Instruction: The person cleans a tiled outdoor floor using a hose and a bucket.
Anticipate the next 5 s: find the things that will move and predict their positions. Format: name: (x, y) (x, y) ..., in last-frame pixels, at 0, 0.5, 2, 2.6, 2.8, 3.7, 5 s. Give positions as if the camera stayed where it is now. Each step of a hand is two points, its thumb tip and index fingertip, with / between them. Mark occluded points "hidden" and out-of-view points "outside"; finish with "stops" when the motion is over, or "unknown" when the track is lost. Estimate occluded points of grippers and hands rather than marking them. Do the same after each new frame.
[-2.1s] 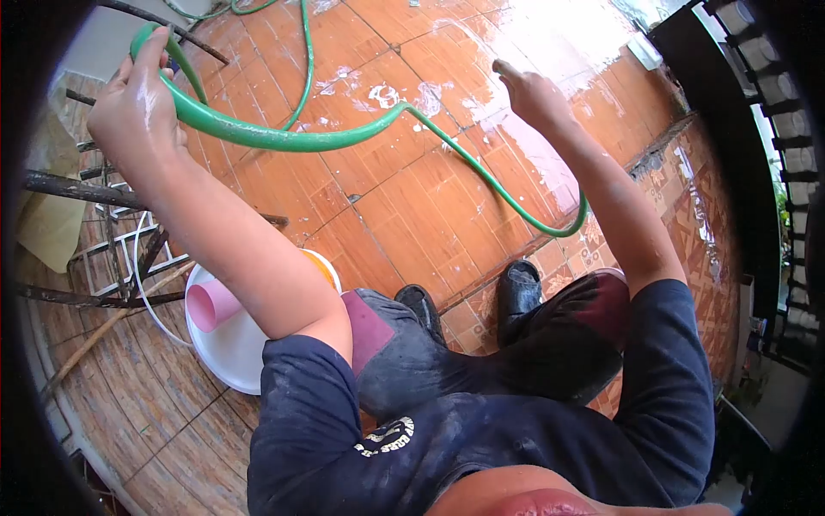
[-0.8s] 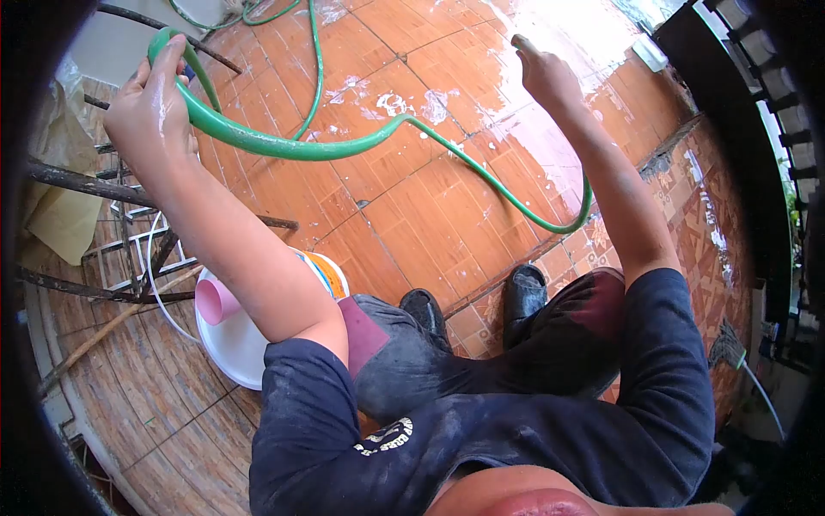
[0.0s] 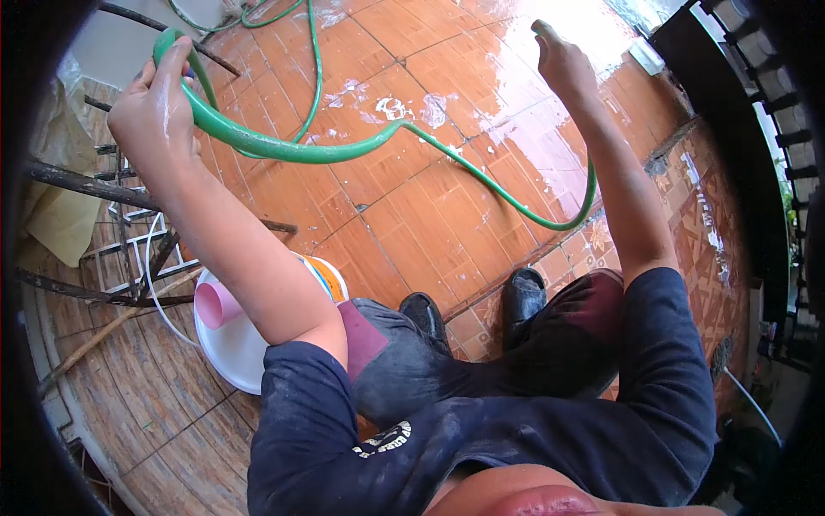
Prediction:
green garden hose: (400, 123) (397, 126) (398, 128) (392, 130) (390, 129) (385, 130) (394, 125)
left hand: (183, 42)/(183, 60) (183, 42)/(179, 55) (174, 49)/(172, 62) (173, 47)/(173, 65) (172, 48)/(174, 67) (176, 48)/(175, 61) (159, 64)/(160, 73)
right hand: (540, 40)/(534, 24) (553, 36)/(551, 24) (539, 64)/(533, 50) (557, 30)/(554, 16) (562, 24)/(560, 8) (563, 14)/outside (540, 119)/(533, 107)

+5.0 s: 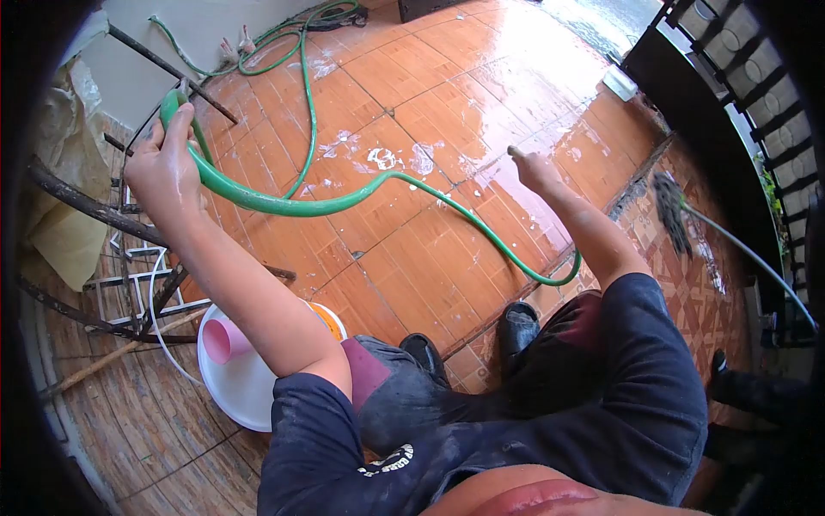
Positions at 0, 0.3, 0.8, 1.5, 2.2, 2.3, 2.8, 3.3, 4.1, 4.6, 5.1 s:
green garden hose: (389, 174) (391, 173) (394, 168) (387, 178) (390, 177) (390, 177) (384, 188) (388, 190) (410, 184) (395, 182) (396, 175)
left hand: (186, 106)/(185, 114) (189, 106)/(188, 111) (196, 100)/(192, 107) (189, 102)/(185, 116) (211, 102)/(204, 108) (212, 118)/(206, 122) (211, 160)/(206, 158) (206, 167)/(201, 162) (152, 112)/(153, 116) (171, 114)/(166, 130) (188, 105)/(184, 116)
right hand: (520, 159)/(513, 149) (522, 160)/(516, 150) (538, 159)/(533, 152) (553, 189)/(548, 184) (532, 223)/(522, 217) (515, 230)/(505, 225) (538, 234)/(529, 229) (557, 234)/(553, 231) (554, 234)/(555, 235) (570, 208)/(564, 199) (561, 189)/(559, 182)

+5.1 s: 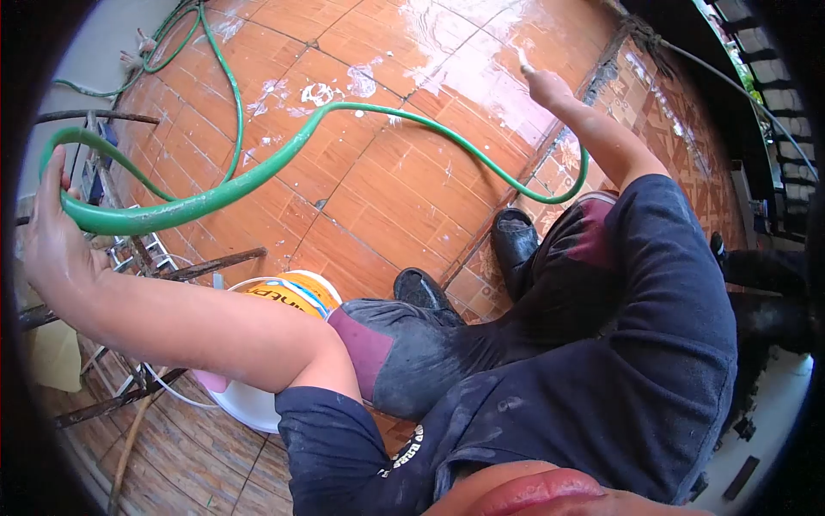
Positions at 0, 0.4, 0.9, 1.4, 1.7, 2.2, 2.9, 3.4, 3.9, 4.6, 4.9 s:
green garden hose: (327, 107) (326, 103) (316, 113) (325, 105) (322, 108) (322, 112) (318, 114) (312, 117) stops
right hand: (529, 79)/(525, 72) (459, 102)/(442, 97) (453, 81)/(438, 76) (439, 46)/(427, 40) (452, 37)/(443, 31) (454, 31)/(441, 22) (464, 29)/(451, 20) outside outside outside outside

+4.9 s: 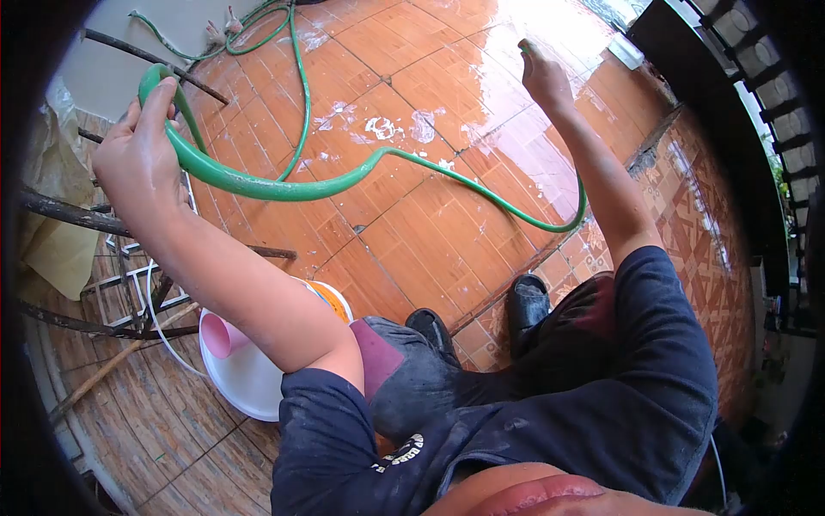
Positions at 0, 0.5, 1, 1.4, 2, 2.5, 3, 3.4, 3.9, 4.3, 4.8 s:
green garden hose: (384, 151) (378, 155) (374, 155) (377, 152) (384, 144) (396, 146) (403, 139) (412, 131) (425, 123) (421, 131) (438, 117)
left hand: (169, 82)/(167, 92) (169, 80)/(170, 96) (168, 82)/(169, 104) (172, 79)/(172, 97) (168, 85)/(168, 101) (174, 85)/(168, 96) (176, 83)/(169, 92) (179, 82)/(174, 93) (185, 74)/(182, 84) (185, 74)/(178, 83) (195, 68)/(189, 74)
right hand: (524, 56)/(521, 44) (514, 39)/(512, 28) (530, 38)/(529, 28) (579, 47)/(579, 38) (532, 142)/(525, 133) (521, 123)/(521, 122) (535, 123)/(534, 120) (564, 140)/(564, 134) (559, 154)/(553, 146) (604, 172)/(604, 172) (619, 170)/(620, 168)

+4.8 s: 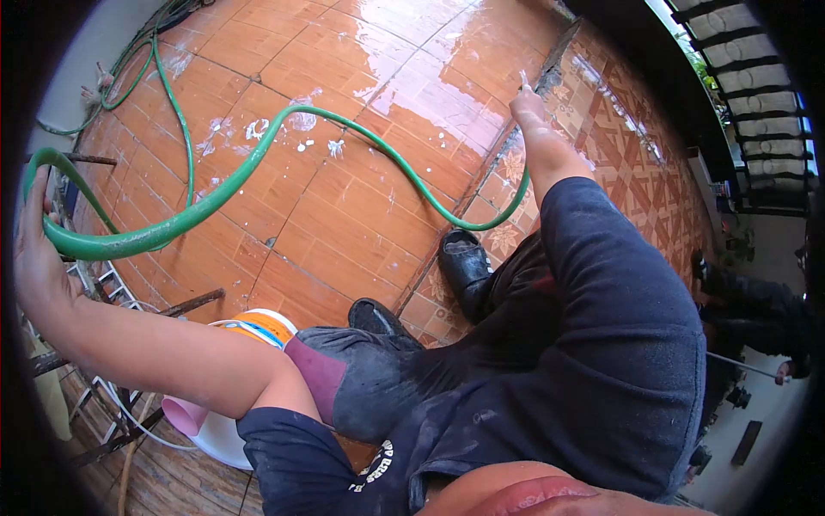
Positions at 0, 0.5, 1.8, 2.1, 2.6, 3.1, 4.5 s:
green garden hose: (290, 110) (265, 135) (250, 162) (248, 169) (251, 162) (242, 174) (238, 175)
right hand: (522, 96)/(523, 94) (532, 75)/(533, 67) (519, 34)/(522, 25) (512, 33)/(515, 24) (478, 33)/(476, 25) (412, 30)/(407, 23) (416, 2)/outside

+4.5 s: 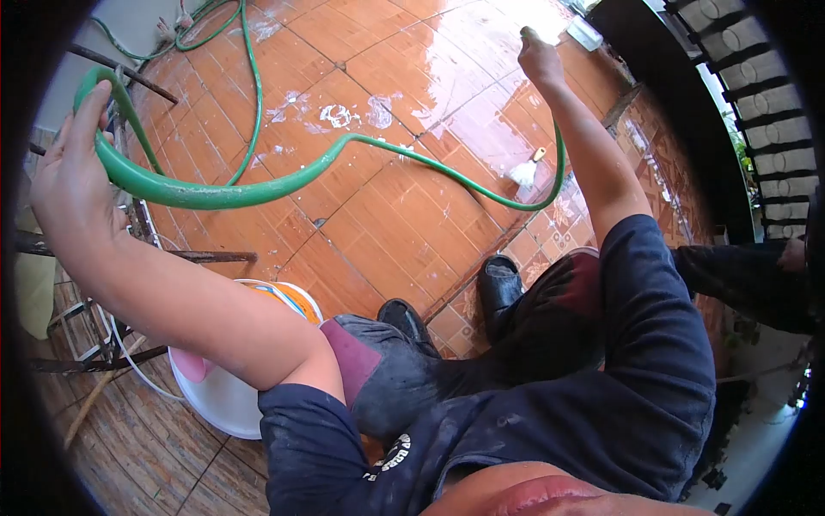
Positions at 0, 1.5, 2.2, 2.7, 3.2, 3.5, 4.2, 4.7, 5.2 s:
green garden hose: (348, 137) (333, 159) (329, 162) (327, 164) (326, 165) (326, 165) (330, 166) (341, 147) (325, 169)
right hand: (521, 40)/(521, 34) outside outside outside outside outside outside (518, 32)/(516, 27) (450, 104)/(435, 94)

